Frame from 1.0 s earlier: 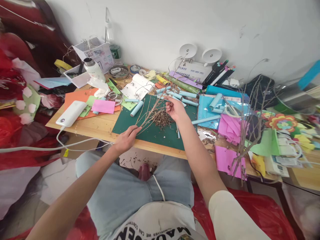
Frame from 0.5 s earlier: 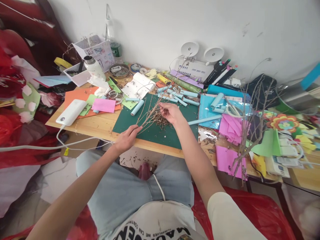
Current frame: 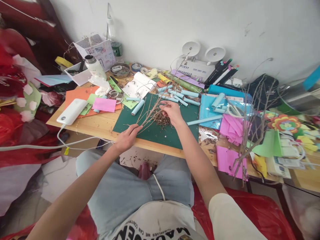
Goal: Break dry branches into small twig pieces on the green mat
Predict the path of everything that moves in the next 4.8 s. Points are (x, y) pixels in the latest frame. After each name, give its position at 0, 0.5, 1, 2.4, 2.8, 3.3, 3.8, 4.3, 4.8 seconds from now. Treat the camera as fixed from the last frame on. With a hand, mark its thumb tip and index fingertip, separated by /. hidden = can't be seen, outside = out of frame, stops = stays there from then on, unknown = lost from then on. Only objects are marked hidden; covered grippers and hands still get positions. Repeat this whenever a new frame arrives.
dry forked branch: (152, 113) (152, 114) (154, 112) (144, 136) (145, 135) (142, 134) (145, 137) (145, 137) (141, 135)
left hand: (134, 133)/(142, 126) (134, 134)/(142, 127) (134, 133)/(142, 127) (126, 167)/(135, 158) (126, 166)/(136, 158) (124, 166)/(133, 158) (125, 166)/(134, 159) (125, 168)/(135, 160) (122, 168)/(132, 158)
right hand: (158, 106)/(160, 104) (159, 104)/(162, 106) (178, 94)/(181, 96) (163, 113)/(166, 104) (167, 112)/(162, 112) (172, 104)/(168, 103) (179, 104)/(176, 105) stops

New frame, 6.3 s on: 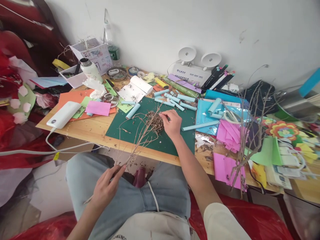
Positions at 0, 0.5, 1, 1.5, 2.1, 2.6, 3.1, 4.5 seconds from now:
right hand: (162, 112)/(161, 115) (166, 112)/(166, 112) (157, 117)/(157, 119) (162, 115)/(160, 118) (162, 116)/(159, 116) (161, 115)/(160, 115) (159, 117)/(159, 117) (156, 120)/(155, 120)

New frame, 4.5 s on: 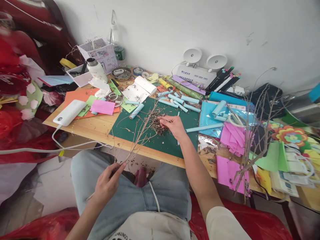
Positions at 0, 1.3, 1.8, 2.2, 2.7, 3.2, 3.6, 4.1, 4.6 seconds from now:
right hand: (160, 120)/(159, 120) (161, 119)/(160, 121) (165, 117)/(163, 121) (163, 119)/(162, 121) (170, 116)/(166, 116) (166, 116)/(163, 117) (172, 114)/(168, 115) (171, 114)/(167, 114) (174, 113)/(171, 113)

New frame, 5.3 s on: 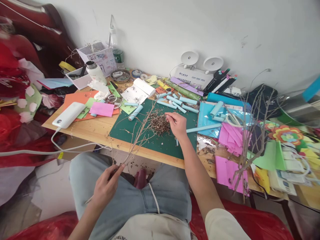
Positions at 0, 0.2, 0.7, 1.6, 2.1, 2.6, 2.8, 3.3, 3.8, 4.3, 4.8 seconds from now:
dry forked branch: (134, 144) (136, 144) (142, 146) (145, 147) (145, 147) (135, 145) (136, 146) (141, 147) stops
left hand: (113, 173)/(123, 165) (113, 175)/(124, 166) (116, 177)/(127, 169) (120, 177)/(129, 167) (119, 178)/(128, 169) (114, 174)/(122, 165) (116, 174)/(123, 165) (118, 177)/(127, 168) stops
right hand: (168, 115)/(164, 115) (170, 114)/(166, 115) (173, 113)/(170, 115) (177, 113)/(173, 114) (178, 113)/(174, 113) (168, 115)/(166, 115) (166, 116)/(169, 121) (163, 116)/(162, 117) (174, 111)/(173, 114) (165, 115)/(167, 116) (172, 113)/(169, 115)

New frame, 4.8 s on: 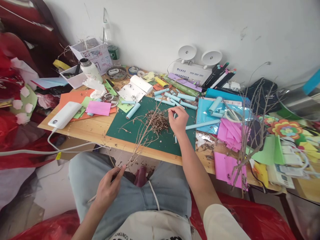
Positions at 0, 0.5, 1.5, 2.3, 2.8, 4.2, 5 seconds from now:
dry forked branch: (138, 146) (137, 146) (137, 145) (137, 152) (129, 159) (135, 160) (136, 160)
left hand: (117, 176)/(125, 167) (116, 175)/(124, 166) (115, 176)/(124, 166) (105, 188)/(117, 178) (106, 200)/(111, 193) (108, 200)/(116, 192) (109, 201)/(119, 191)
right hand: (170, 110)/(167, 113) (167, 112)/(167, 109) (171, 110)/(169, 112) (172, 108)/(170, 106) (164, 113)/(160, 111) (164, 111)/(162, 103) (164, 108)/(163, 107)

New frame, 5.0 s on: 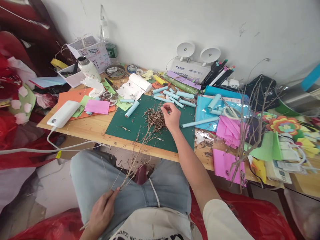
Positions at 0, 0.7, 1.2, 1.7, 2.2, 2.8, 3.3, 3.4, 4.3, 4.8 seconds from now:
dry forked branch: (135, 158) (136, 158) (136, 158) (136, 158) (136, 158) (136, 162) (134, 163) (135, 162) (121, 160) (100, 153)
left hand: (109, 198)/(119, 188) (109, 197)/(118, 188) (108, 198)/(119, 189) (109, 197)/(119, 187) (108, 198)/(118, 189) (107, 205)/(116, 195) (106, 205)/(116, 196) (106, 205)/(116, 195) (100, 203)/(103, 196) (91, 195)/(91, 188)
right hand: (163, 106)/(162, 105) (165, 106)/(162, 107) (162, 109)/(162, 105) (165, 108)/(162, 110) (169, 105)/(168, 98) (169, 105)/(165, 104) (166, 111)/(163, 107) (168, 110)/(164, 106) (162, 125)/(158, 125) (127, 129)/(126, 131)

